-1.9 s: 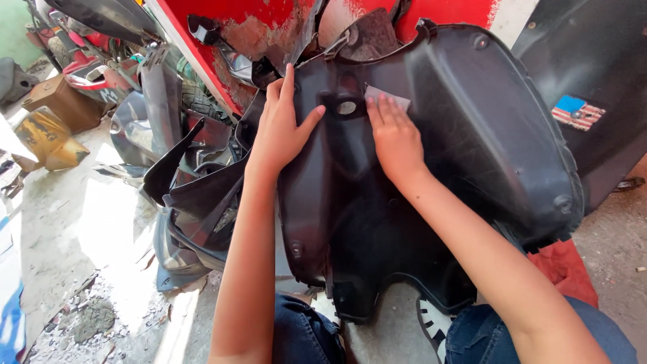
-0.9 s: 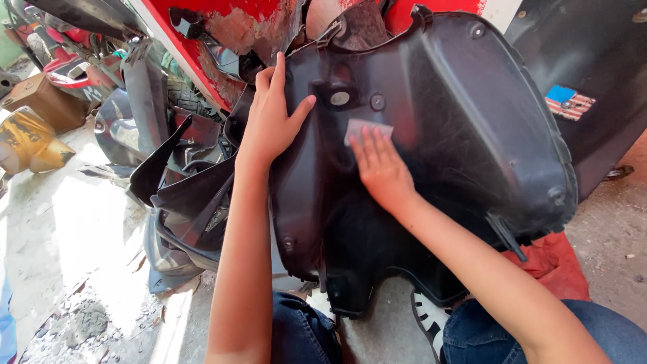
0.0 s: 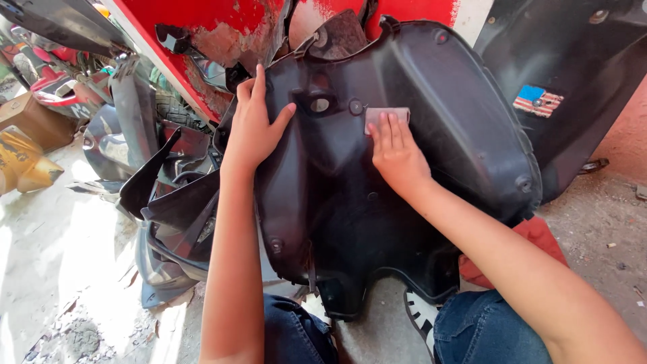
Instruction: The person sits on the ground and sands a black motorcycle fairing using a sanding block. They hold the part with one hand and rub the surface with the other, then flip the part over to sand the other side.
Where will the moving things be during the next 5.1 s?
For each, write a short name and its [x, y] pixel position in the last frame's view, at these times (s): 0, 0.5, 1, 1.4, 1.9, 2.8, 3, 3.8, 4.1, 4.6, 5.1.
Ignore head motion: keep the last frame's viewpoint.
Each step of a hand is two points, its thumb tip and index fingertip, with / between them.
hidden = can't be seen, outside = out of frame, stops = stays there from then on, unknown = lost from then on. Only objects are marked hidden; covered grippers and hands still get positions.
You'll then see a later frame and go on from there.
small grey sanding block: [387, 119] [401, 63] [403, 72] [403, 88] [389, 128] [418, 121] [406, 140] [403, 144] [427, 125] [429, 146] [427, 167]
left hand: [293, 108]/[256, 64] [296, 110]/[260, 63] [295, 107]/[257, 62] [292, 107]/[256, 63] [287, 105]/[250, 63] [288, 110]/[280, 77] [291, 108]/[282, 77] [296, 117]/[281, 78] [296, 122]/[281, 79] [293, 119]/[280, 78] [290, 117]/[277, 76]
right hand: [389, 139]/[383, 115] [389, 101]/[386, 74] [391, 108]/[387, 83] [395, 119]/[391, 94] [394, 151]/[385, 128] [414, 158]/[406, 132] [410, 167]/[401, 142] [406, 170]/[399, 145] [421, 165]/[413, 138] [428, 178]/[420, 153] [434, 193]/[421, 171]

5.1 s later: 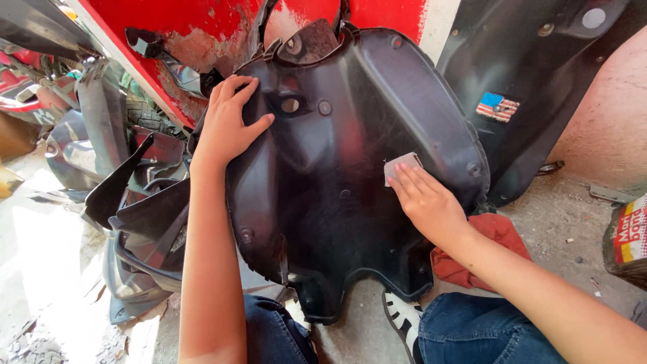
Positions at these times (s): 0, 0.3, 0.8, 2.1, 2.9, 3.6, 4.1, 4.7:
small grey sanding block: [402, 168] [441, 148] [439, 133] [408, 104] [421, 79] [384, 65] [385, 68] [393, 64]
left hand: [269, 119]/[255, 79] [269, 121]/[255, 81] [268, 124]/[255, 83] [269, 127]/[255, 83] [277, 137]/[254, 83] stops
right hand: [410, 193]/[397, 171] [444, 179]/[422, 152] [438, 165]/[419, 136] [418, 126]/[414, 105] [416, 111]/[414, 91] [384, 86]/[375, 72] [382, 88]/[397, 57] [394, 94]/[400, 72]

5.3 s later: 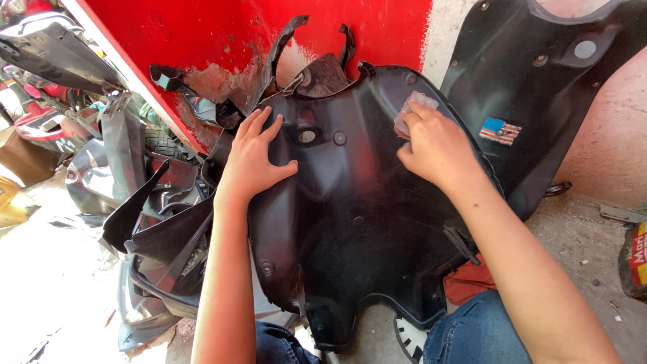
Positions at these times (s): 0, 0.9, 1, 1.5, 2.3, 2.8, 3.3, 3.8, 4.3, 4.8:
small grey sanding block: [414, 109] [406, 116] [403, 116] [403, 101] [391, 100] [403, 96] [396, 111] [411, 107] [417, 122] [412, 127]
right hand: [408, 142]/[410, 114] [411, 133]/[406, 112] [402, 132]/[403, 110] [385, 124]/[397, 100] [380, 116]/[389, 97] [399, 117]/[397, 96] [389, 127]/[393, 106] [395, 127]/[402, 106] [394, 142]/[410, 117] [403, 146]/[414, 123]

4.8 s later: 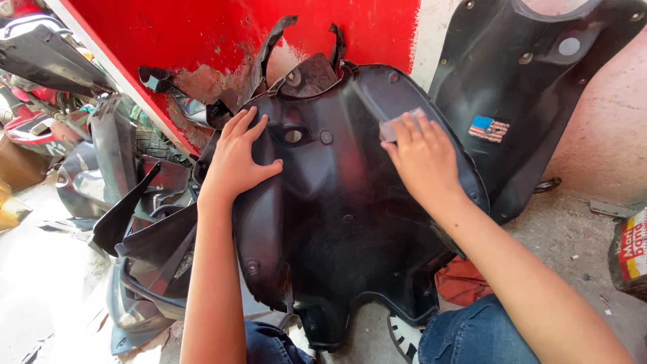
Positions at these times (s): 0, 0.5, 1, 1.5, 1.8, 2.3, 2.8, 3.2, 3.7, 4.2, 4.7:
black motorcycle fairing: [351, 195] [350, 195] [348, 192] [346, 194] [347, 192] [347, 191] [344, 193] [344, 195] [347, 207] [355, 211] [350, 223]
small grey sanding block: [400, 124] [408, 129] [398, 141] [413, 129] [420, 137] [413, 159] [431, 161] [431, 175] [371, 249] [333, 278] [340, 337]
left hand: [279, 165]/[265, 116] [287, 179]/[268, 122] [284, 193]/[279, 141] [282, 192]/[285, 146] [283, 191]/[285, 148] [279, 188]/[281, 147] [277, 187]/[280, 148] [276, 183]/[275, 138] [252, 158]/[238, 136] [248, 162]/[243, 145] [264, 159]/[237, 144]
right hand: [392, 143]/[402, 120] [389, 148]/[399, 125] [385, 156]/[395, 133] [390, 153]/[400, 131] [397, 161]/[406, 139] [398, 178]/[409, 154] [409, 184]/[423, 158] [420, 198]/[424, 166] [372, 249]/[373, 250] [306, 308]/[327, 255] [297, 341]/[338, 297]

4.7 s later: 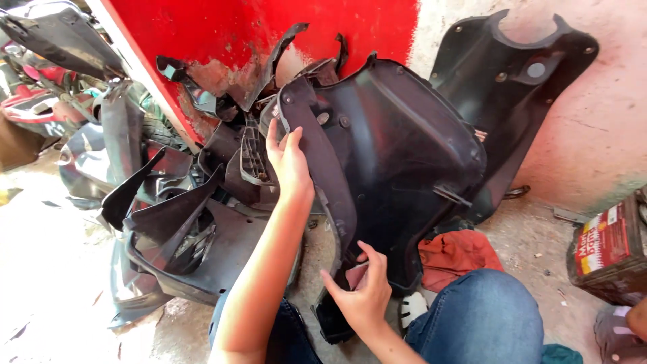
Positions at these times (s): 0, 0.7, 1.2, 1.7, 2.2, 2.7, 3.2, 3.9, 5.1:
black motorcycle fairing: [369, 187] [405, 193] [377, 192] [359, 186] [361, 201] [350, 199] [339, 199] [348, 193] [338, 204]
small grey sanding block: [357, 275] [462, 222] [462, 208] hidden hidden hidden hidden hidden hidden
left hand: [299, 131]/[274, 118] [291, 133]/[291, 125] [293, 175]/[290, 171] [304, 199]/[314, 202] [301, 211]/[306, 227] [293, 217]/[302, 231] [288, 217]/[294, 233] [299, 217]/[294, 227] [289, 230]/[285, 237]
right hand: [321, 279]/[357, 243] [442, 208]/[463, 198] [435, 200]/[450, 185] [444, 156]/[441, 137] [415, 165]/[423, 160] [413, 182]/[415, 176] [399, 210]/[398, 220] [397, 207]/[405, 209] [383, 211]/[394, 208]

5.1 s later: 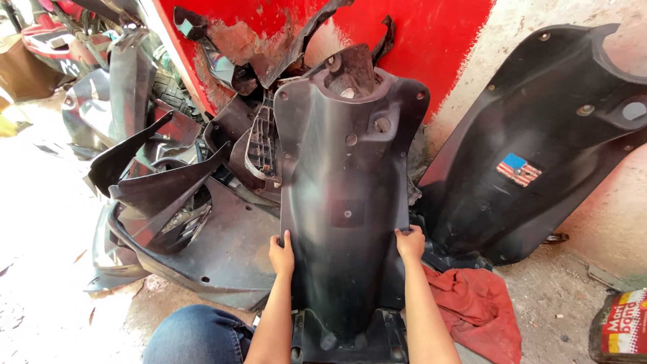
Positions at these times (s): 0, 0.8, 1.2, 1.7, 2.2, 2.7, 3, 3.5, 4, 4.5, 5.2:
black motorcycle fairing: [347, 210] [351, 215] [354, 214] [354, 219] [357, 225] [369, 215] [364, 210] [356, 209] [346, 201] [348, 202] [365, 207]
small grey sanding block: hidden hidden hidden [396, 230] [400, 251] [391, 250] [387, 245] [381, 242] [381, 240] [376, 225] [407, 217]
left hand: [286, 230]/[281, 236] [331, 238]/[303, 219] [354, 252]/[314, 221] [353, 262]/[318, 230] [362, 202]/[351, 173] [391, 122]/[374, 90] [377, 123]/[357, 101] [362, 121]/[339, 99] [341, 231]/[314, 217] [340, 241]/[317, 226] [373, 256]/[339, 231]
right hand: [397, 227]/[410, 224] [397, 236]/[423, 230] [408, 238]/[426, 239] [399, 227]/[405, 227] [405, 248]/[410, 244] [393, 259]/[396, 256] [392, 255]/[396, 242] [385, 251]/[387, 238] [377, 248]/[384, 237] [374, 232]/[375, 221] [398, 221]/[404, 212]

